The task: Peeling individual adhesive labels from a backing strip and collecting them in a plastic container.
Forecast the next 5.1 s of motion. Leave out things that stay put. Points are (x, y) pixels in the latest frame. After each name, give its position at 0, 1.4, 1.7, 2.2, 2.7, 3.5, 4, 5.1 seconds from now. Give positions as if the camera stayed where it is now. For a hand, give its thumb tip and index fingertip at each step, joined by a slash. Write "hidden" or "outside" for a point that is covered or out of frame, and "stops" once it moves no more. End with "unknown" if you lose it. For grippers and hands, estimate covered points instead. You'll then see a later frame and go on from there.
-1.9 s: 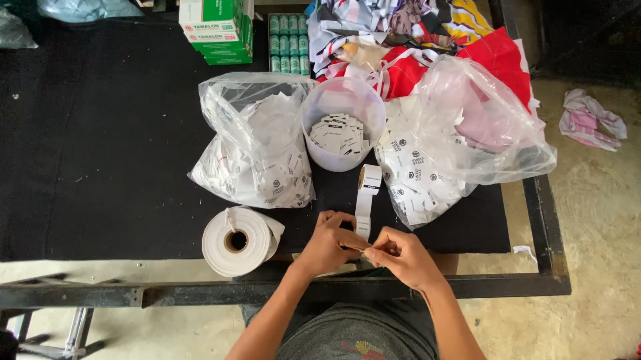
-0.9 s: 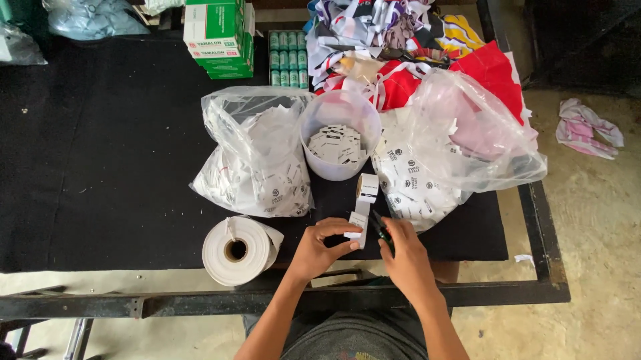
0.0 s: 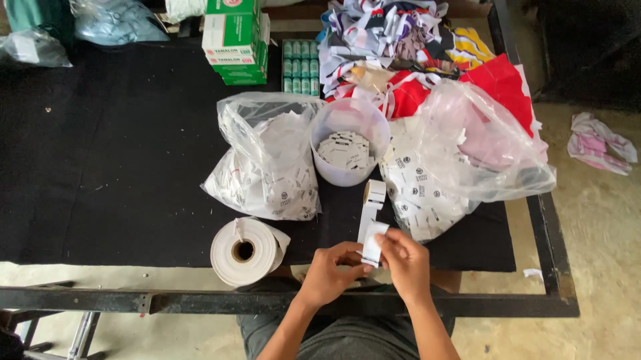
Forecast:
dark thread snips: hidden (384, 228) (386, 230) (388, 233) (390, 235) (396, 240) (396, 242) hidden
white printed label: (374, 244) (365, 253) (359, 235) (363, 232) (363, 154) (363, 152) (365, 151) (361, 155)
left hand: (372, 268)/(369, 248) (365, 259)/(362, 251) (357, 255)/(358, 233) (351, 245)/(361, 232) (353, 166)/(357, 147) (351, 154)/(353, 151) (355, 132)/(364, 138) (361, 257)/(365, 253)
right hand: (378, 239)/(376, 245) (367, 249)/(367, 256) (366, 251)/(362, 239) (371, 253)/(367, 240) (396, 249)/(393, 237) (393, 248)/(391, 237) (393, 248)/(392, 238) (388, 255)/(376, 236)

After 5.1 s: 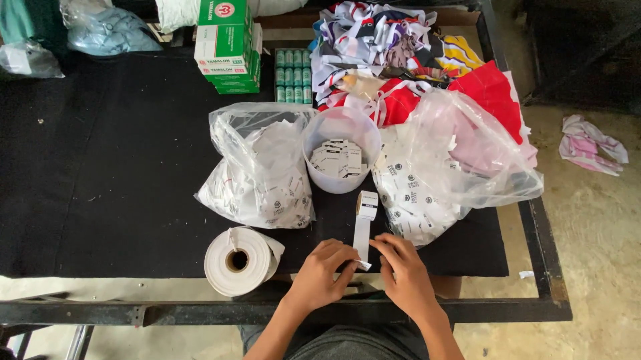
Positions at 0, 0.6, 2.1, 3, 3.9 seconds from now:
white printed label: (363, 264) (355, 247) (359, 240) stops
left hand: (355, 263)/(359, 259) (347, 239)/(346, 229) (352, 261)/(355, 252) (354, 263)/(357, 253) (355, 263)/(358, 257)
right hand: (383, 261)/(370, 242) (358, 273)/(355, 268) (360, 266)/(358, 255) stops

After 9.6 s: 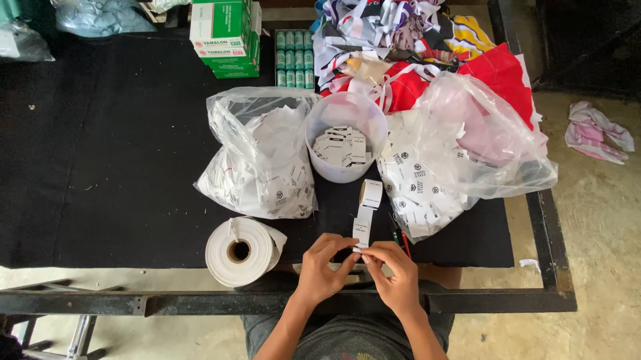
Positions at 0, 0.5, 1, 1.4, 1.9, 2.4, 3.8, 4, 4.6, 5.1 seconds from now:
dark thread snips: (400, 234) (400, 234) (400, 234) (400, 240) (409, 242) (397, 241) (375, 244) (369, 251) (368, 252) (366, 257)
white printed label: (361, 233) (359, 235) (359, 237) (359, 238) (362, 243) (359, 246) (354, 237) stops
left hand: (358, 254)/(358, 241) (355, 254)/(356, 246) (356, 255)/(358, 249) (357, 254)/(359, 251) (358, 260)/(361, 259) (353, 265)/(358, 263) (355, 255)/(355, 246) (356, 254)/(354, 246) (355, 253)/(360, 247) (359, 258)/(359, 248)
right hand: (365, 258)/(360, 251) (365, 258)/(366, 241) (366, 258)/(363, 255) (393, 250)/(396, 241) (408, 246)/(408, 239) (403, 245)/(401, 241) (378, 254)/(372, 239) (374, 260)/(369, 257) (373, 258)/(362, 252) (368, 262)/(362, 259)

